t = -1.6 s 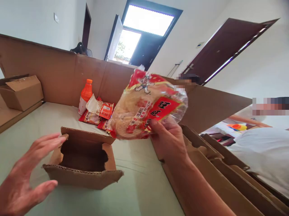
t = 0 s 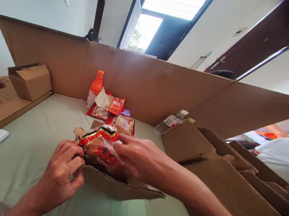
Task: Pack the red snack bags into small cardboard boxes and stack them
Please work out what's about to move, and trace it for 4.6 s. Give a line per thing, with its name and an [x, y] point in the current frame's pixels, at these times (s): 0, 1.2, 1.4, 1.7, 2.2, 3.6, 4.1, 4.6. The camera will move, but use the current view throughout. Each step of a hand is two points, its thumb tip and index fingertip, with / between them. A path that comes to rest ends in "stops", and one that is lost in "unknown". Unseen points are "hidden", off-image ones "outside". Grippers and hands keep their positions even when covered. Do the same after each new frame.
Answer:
clear and red rice cracker bag: [102, 150] [109, 163] [113, 165] [110, 164] [124, 156] hidden hidden hidden
small cardboard box: [113, 175] [117, 163] [118, 163] [117, 167] [123, 164] outside hidden hidden
left hand: [79, 162]/[85, 169] [83, 167]/[92, 168] [84, 168]/[92, 168] [84, 167]/[79, 139] [92, 158]/[96, 139] outside unknown
right hand: [119, 157]/[121, 163] [134, 175]/[136, 186] [133, 167]/[125, 170] [130, 170]/[119, 166] [146, 169]/[154, 142] [108, 158]/[105, 152] [103, 161]/[101, 159] [144, 168]/[140, 158]

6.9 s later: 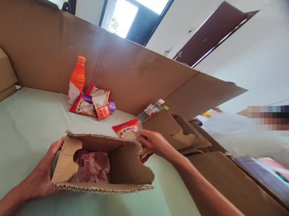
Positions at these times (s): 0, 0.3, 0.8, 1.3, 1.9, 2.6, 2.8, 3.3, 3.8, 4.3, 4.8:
small taped cardboard box: [103, 163] [103, 163] [101, 164] [100, 169] [99, 165] [104, 167] [105, 169] [96, 169] [19, 100] [16, 85] [16, 85]
red snack bag: [130, 133] [255, 109] [97, 154] [84, 162] [100, 161] [100, 161] hidden hidden hidden hidden hidden
left hand: [68, 182]/[60, 139] [69, 181]/[60, 138] [71, 185]/[64, 140] [71, 191]/[66, 143] [70, 188]/[66, 142] [70, 161]/[69, 137] [69, 161]/[71, 136] [69, 202]/[81, 167] [13, 104]/[6, 96] [21, 93]/outside [100, 186]/[109, 170]
right hand: [139, 137]/[140, 141] [206, 135]/[215, 144] [120, 161]/[123, 175] [101, 165]/[93, 173] [115, 161]/[99, 156] [142, 172]/[147, 146] [132, 180]/[126, 150] [123, 174]/[113, 154] [79, 159]/[75, 154] [78, 160]/[73, 155] [134, 132]/[137, 121]

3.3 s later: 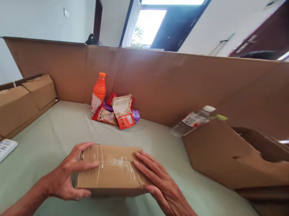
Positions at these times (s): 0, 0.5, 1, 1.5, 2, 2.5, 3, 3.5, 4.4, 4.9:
small taped cardboard box: [113, 170] [58, 108] [55, 100] stops
small cardboard box: [228, 155] [228, 155] [228, 155] [228, 155] [223, 151] [129, 172] [117, 163] [122, 163] [118, 155] [118, 155]
white and red snack pouch: [123, 111] [123, 111] [123, 111] [123, 111] [123, 111] [123, 111] [123, 111] [125, 111] hidden outside
left hand: [88, 190]/[98, 163] [55, 111]/[52, 106] [60, 104]/[48, 96] [120, 196]/[131, 180] [115, 185]/[121, 166] [96, 172]/[91, 133] [93, 168]/[87, 134] [94, 164]/[89, 137] outside outside
right hand: [142, 183]/[131, 160] [99, 163]/[96, 157] [98, 163]/[94, 157] [163, 143]/[166, 131] [243, 163]/[240, 160] outside/[184, 206] [133, 114]/[134, 114] [128, 113]/[129, 112] outside outside

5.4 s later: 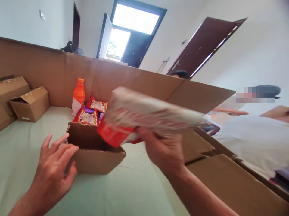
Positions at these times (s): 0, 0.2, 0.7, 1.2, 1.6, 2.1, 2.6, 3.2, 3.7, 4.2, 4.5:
small cardboard box: [94, 151] [97, 151] [98, 153] [96, 156] [95, 161] [90, 153] [49, 144] [4, 130] hidden hidden hidden
small cardboard box: [235, 186] [235, 186] [235, 186] [235, 186] [235, 186] [235, 186] [235, 186] [235, 186] [235, 186] [171, 171] [136, 162]
white and red snack pouch: [147, 118] [92, 144] [91, 147] hidden hidden hidden hidden hidden hidden hidden hidden
left hand: [70, 156]/[78, 150] [69, 158]/[78, 154] [69, 155]/[76, 146] [72, 147]/[69, 132] [75, 153]/[81, 137] [65, 176]/[72, 153] [35, 159]/[37, 146] outside unknown
right hand: [136, 128]/[123, 126] [100, 147]/[103, 152] [99, 139]/[95, 135] [114, 159]/[112, 140] [109, 171]/[105, 148] [102, 154]/[95, 143] [85, 142]/[85, 133] [79, 155]/[76, 153] [106, 150]/[105, 143] unknown

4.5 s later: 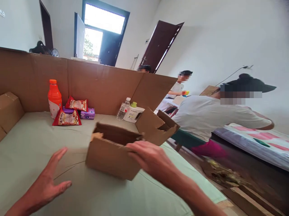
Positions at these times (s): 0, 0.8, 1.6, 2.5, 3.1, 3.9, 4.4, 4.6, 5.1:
small cardboard box: [115, 153] [76, 155] [70, 155] [69, 152] [74, 153] [70, 152] [72, 154] [72, 154] [70, 157]
red snack bag: [67, 118] [66, 121] [94, 94] [71, 128] [64, 146] [70, 150] [70, 150] hidden hidden
left hand: [68, 178]/[66, 150] [52, 172]/[40, 143] [50, 172]/[38, 142] [51, 174]/[41, 143] [50, 176]/[46, 145] [49, 169]/[48, 153] [48, 167]/[51, 161] [51, 157]/[49, 143] [53, 164]/[61, 149]
right hand: [132, 151]/[127, 151] [78, 121]/[75, 118] [95, 116]/[104, 117] [87, 135]/[85, 140] [82, 147]/[76, 154] [96, 155]/[94, 142] [94, 167]/[90, 144] [94, 145]/[92, 128] [93, 156]/[85, 148]

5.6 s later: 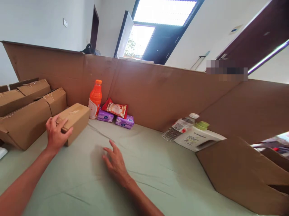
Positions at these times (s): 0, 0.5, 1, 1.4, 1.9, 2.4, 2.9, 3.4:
small cardboard box: [74, 122] [72, 105] [70, 106] stops
small cardboard box: [242, 174] [242, 174] [242, 174] [264, 172] [129, 177] [121, 167] [116, 160] [111, 162]
red snack bag: [115, 109] [115, 109] [115, 109] [115, 109] [115, 109] [115, 109] [123, 106] [116, 148]
left hand: [70, 127]/[67, 121] [74, 108]/[65, 100] unknown
right hand: [105, 155]/[103, 149] [102, 161]/[100, 154] [203, 150]/[210, 139] [245, 176]/[234, 167] outside [128, 115]/[125, 112] [127, 105]/[128, 108] [137, 150]/[138, 157]

